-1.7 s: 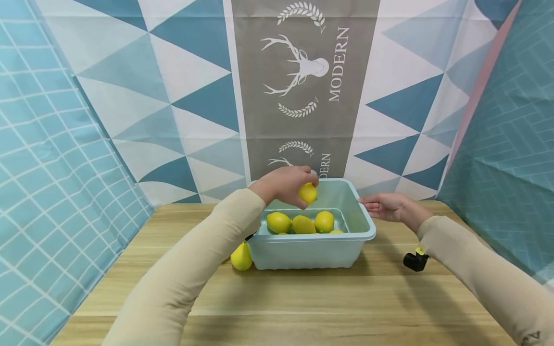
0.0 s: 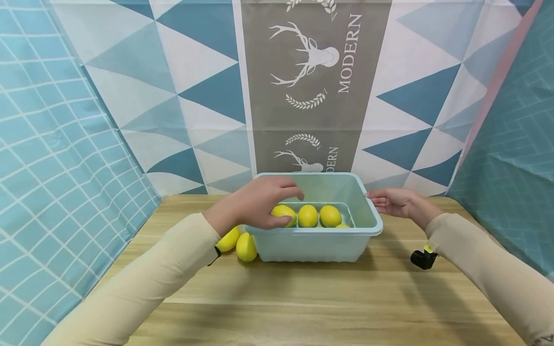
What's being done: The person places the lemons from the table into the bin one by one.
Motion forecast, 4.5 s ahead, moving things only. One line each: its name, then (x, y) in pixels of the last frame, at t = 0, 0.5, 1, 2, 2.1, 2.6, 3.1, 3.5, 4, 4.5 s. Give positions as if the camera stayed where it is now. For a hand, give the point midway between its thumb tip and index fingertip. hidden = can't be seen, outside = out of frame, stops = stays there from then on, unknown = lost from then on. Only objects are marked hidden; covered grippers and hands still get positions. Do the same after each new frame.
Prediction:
yellow lemon: (228, 239) (228, 239) (228, 239) (228, 239) (228, 239) (228, 239) (228, 239) (238, 232) stops
left hand: (292, 210) (275, 209) (251, 202) (216, 204) (216, 207) (222, 220) (227, 226) (228, 237) stops

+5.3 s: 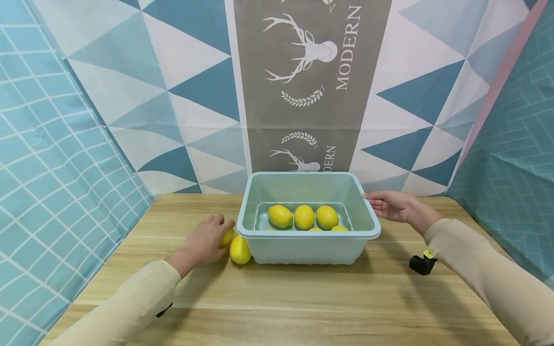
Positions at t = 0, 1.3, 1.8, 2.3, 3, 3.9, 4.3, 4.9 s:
yellow lemon: (225, 236) (218, 213) (220, 207) (222, 202) (226, 195) (246, 183) (254, 179) (263, 176)
left hand: (223, 239) (213, 217) (214, 211) (215, 206) (219, 197) (241, 182) (249, 182) (260, 181)

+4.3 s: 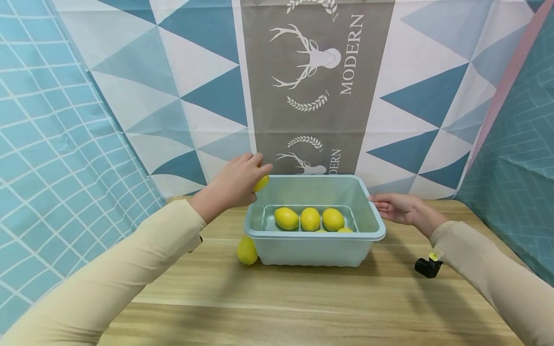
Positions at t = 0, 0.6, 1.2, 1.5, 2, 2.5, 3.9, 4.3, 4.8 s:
yellow lemon: (260, 181) (269, 178) (290, 181) (298, 182) (306, 194) (294, 228) stops
left hand: (255, 183) (266, 182) (286, 187) (296, 189) (303, 200) (297, 209) (262, 219) (254, 222) (241, 223)

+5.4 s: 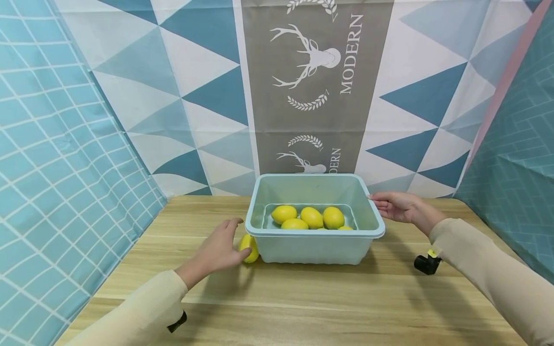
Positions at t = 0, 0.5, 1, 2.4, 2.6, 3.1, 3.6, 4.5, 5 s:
yellow lemon: (249, 249) (249, 249) (249, 250) (238, 251) (238, 253) (239, 254) (234, 254) (230, 241) (226, 231)
left hand: (241, 236) (244, 239) (246, 244) (234, 253) (234, 255) (234, 257) (231, 257) (225, 245) (222, 234)

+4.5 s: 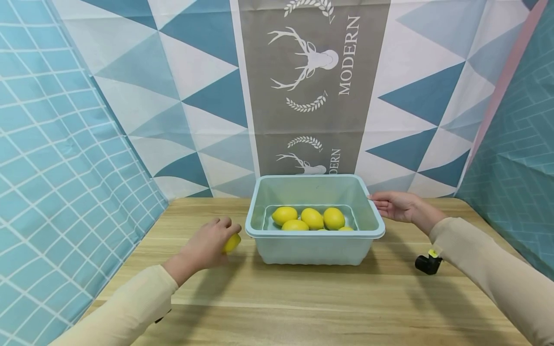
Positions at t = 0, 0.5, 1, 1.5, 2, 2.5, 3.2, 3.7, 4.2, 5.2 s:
yellow lemon: (230, 242) (227, 232) (227, 220) (229, 214) (232, 206) (238, 202) (246, 195) (255, 188) (271, 185) (301, 185)
left hand: (226, 246) (222, 236) (222, 225) (224, 218) (227, 211) (232, 206) (242, 200) (252, 194) (268, 191) (299, 192)

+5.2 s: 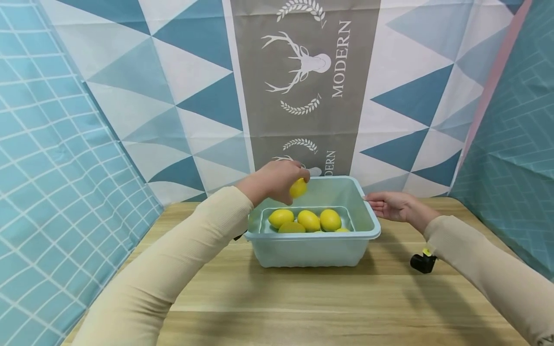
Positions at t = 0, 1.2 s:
yellow lemon: (297, 187) (311, 222)

